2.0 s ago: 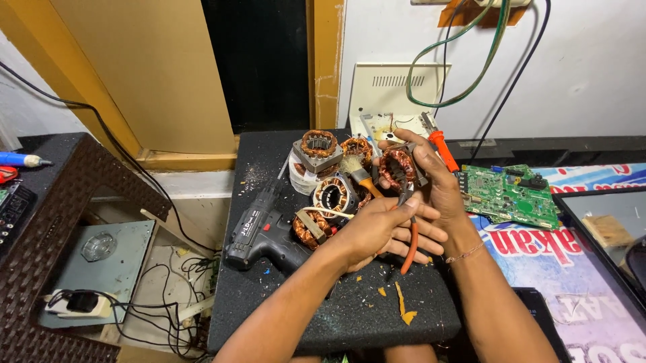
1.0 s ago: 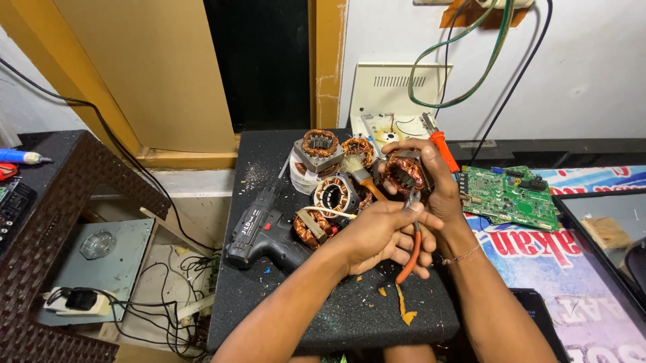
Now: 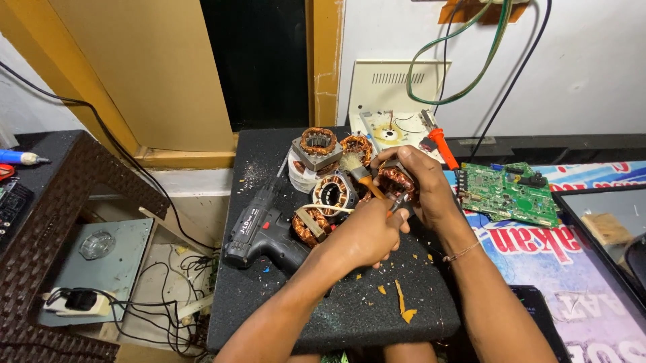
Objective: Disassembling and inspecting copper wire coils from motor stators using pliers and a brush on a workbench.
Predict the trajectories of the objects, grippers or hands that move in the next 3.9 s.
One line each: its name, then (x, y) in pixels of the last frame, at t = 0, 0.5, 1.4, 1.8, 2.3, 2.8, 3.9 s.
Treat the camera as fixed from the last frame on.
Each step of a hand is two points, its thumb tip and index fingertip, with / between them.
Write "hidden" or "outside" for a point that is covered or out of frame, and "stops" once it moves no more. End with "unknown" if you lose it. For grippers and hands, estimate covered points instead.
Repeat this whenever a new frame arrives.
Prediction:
motor stator with dark copper coils: (397, 178) (403, 173) (399, 175) (406, 172) (407, 165) (409, 165) (399, 172)
left hand: (402, 212)/(402, 233) (404, 207)/(410, 223) (414, 200)/(426, 222) (394, 186)/(410, 205) (406, 196)/(414, 213) (422, 218)/(422, 230) (424, 225)/(419, 234)
right hand: (401, 149)/(381, 155) (420, 140)/(390, 148) (411, 146)/(385, 148) (424, 142)/(394, 142) (422, 141)/(398, 137) (427, 138)/(405, 136) (415, 145)/(391, 143)

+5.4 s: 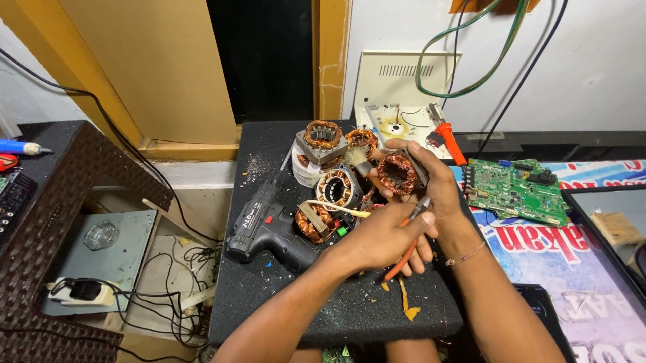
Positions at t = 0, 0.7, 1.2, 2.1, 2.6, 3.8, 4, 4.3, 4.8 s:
motor stator with dark copper coils: (400, 173) (412, 165) (417, 163) (410, 165) (411, 163) (418, 163) (419, 163) (420, 164) (410, 170)
orange-handled cutting pliers: (409, 230) (406, 219) (408, 222) (402, 223) (405, 222) (408, 214) stops
left hand: (431, 216)/(434, 236) (419, 198)/(426, 219) (422, 209)/(425, 226) (427, 213)/(419, 230) (431, 213)/(428, 222) (439, 212)/(426, 227) (443, 213)/(428, 229) (450, 217)/(431, 233) (453, 211)/(434, 234)
right hand: (412, 144)/(387, 144) (433, 138)/(404, 132) (440, 135)/(408, 130) (428, 137)/(392, 132) (428, 137)/(398, 134) (434, 138)/(401, 131) (438, 137)/(403, 130) (440, 137)/(404, 130) (424, 144)/(392, 139)

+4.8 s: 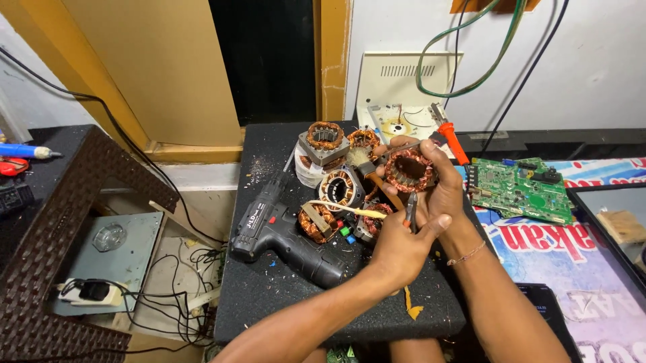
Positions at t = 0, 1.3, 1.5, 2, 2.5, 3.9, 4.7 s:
left hand: (453, 210)/(435, 233) (418, 206)/(434, 221) (418, 205)/(432, 219) (422, 207)/(433, 223) (421, 209)/(435, 221) (422, 209)/(431, 223) (426, 209)/(429, 230)
right hand: (423, 143)/(392, 139) (439, 136)/(404, 132) (439, 136)/(403, 131) (438, 137)/(402, 135) (439, 137)/(405, 134) (437, 138)/(402, 135) (417, 144)/(388, 145)

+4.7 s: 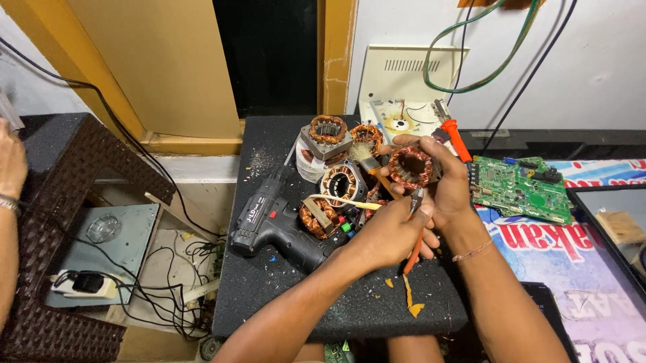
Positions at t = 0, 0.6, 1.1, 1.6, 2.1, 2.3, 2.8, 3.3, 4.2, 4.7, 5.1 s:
motor stator with dark copper coils: (412, 167) (417, 165) (418, 164) (424, 161) (429, 158) (427, 160) (423, 161) (425, 139) (428, 149) (425, 154) (423, 157)
orange-handled cutting pliers: (413, 222) (416, 219) (412, 219) (409, 219) (408, 214) (411, 216) (408, 215) (393, 196) (413, 208) (412, 212) (411, 215)
left hand: (431, 205)/(433, 227) (427, 201)/(439, 222) (429, 197)/(436, 218) (426, 201)/(432, 221) (425, 197)/(430, 217) (428, 200)/(435, 218) (427, 195)/(431, 216) (406, 189)/(409, 184) (425, 207)/(436, 194) (424, 210)/(435, 201) (422, 212)/(432, 205)
right hand: (425, 140)/(394, 140) (435, 139)/(402, 135) (435, 138)/(402, 133) (442, 134)/(408, 129) (451, 130)/(414, 126) (445, 133)/(411, 128) (443, 136)/(408, 130) (459, 118)/(416, 115) (459, 128)/(405, 126) (448, 139)/(404, 122) (441, 147)/(403, 124)

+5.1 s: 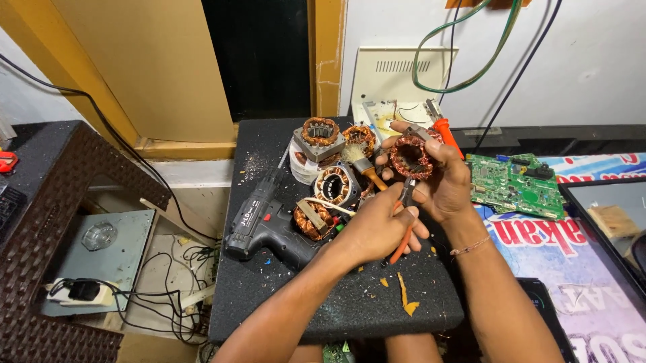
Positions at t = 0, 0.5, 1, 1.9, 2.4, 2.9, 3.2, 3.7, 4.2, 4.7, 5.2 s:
motor stator with dark copper coils: (413, 156) (408, 159) (405, 159) (407, 159) (412, 159) (415, 159) (415, 158) (413, 151) (428, 148) (419, 154) (418, 158)
left hand: (413, 211)/(423, 204) (414, 208)/(417, 206) (411, 208)/(418, 204) (417, 206)/(417, 212) (431, 212)/(426, 221) (438, 212)/(429, 218) (442, 211)/(432, 217) (437, 201)/(429, 211) (427, 204)/(441, 215) (418, 202)/(428, 213) (417, 204)/(422, 218)
right hand: (429, 146)/(392, 124) (420, 149)/(387, 126) (417, 147)/(387, 130) (422, 144)/(386, 128) (429, 147)/(393, 129) (433, 148)/(394, 129) (433, 145)/(397, 130) (441, 131)/(398, 131) (459, 123)/(403, 125) (454, 127)/(390, 128) (448, 129)/(389, 129)

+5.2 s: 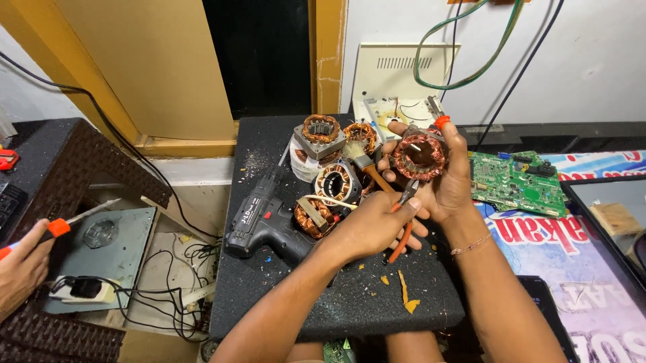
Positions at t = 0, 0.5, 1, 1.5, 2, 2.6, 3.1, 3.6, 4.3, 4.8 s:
motor stator with dark copper coils: (420, 155) (411, 166) (405, 173) (409, 172) (418, 159) (426, 152) (415, 162) (408, 168) stops
orange-handled cutting pliers: (404, 213) (402, 221) (401, 229) (396, 225) (400, 212) (401, 212) (400, 217) stops
left hand: (418, 202)/(423, 215) (418, 207)/(421, 223) (414, 213)/(417, 229) (419, 208)/(418, 234) (422, 203)/(417, 218) (414, 203)/(420, 212) (412, 203)/(418, 215) (412, 206)/(415, 222) (424, 207)/(418, 223) (425, 209)/(421, 217)
right hand: (450, 126)/(391, 126) (422, 147)/(381, 135) (411, 163)/(373, 150) (422, 155)/(378, 144) (440, 136)/(394, 128) (455, 123)/(404, 125) (440, 136)/(391, 133) (423, 144)/(377, 142) (421, 148)/(384, 138) (419, 148)/(388, 137)

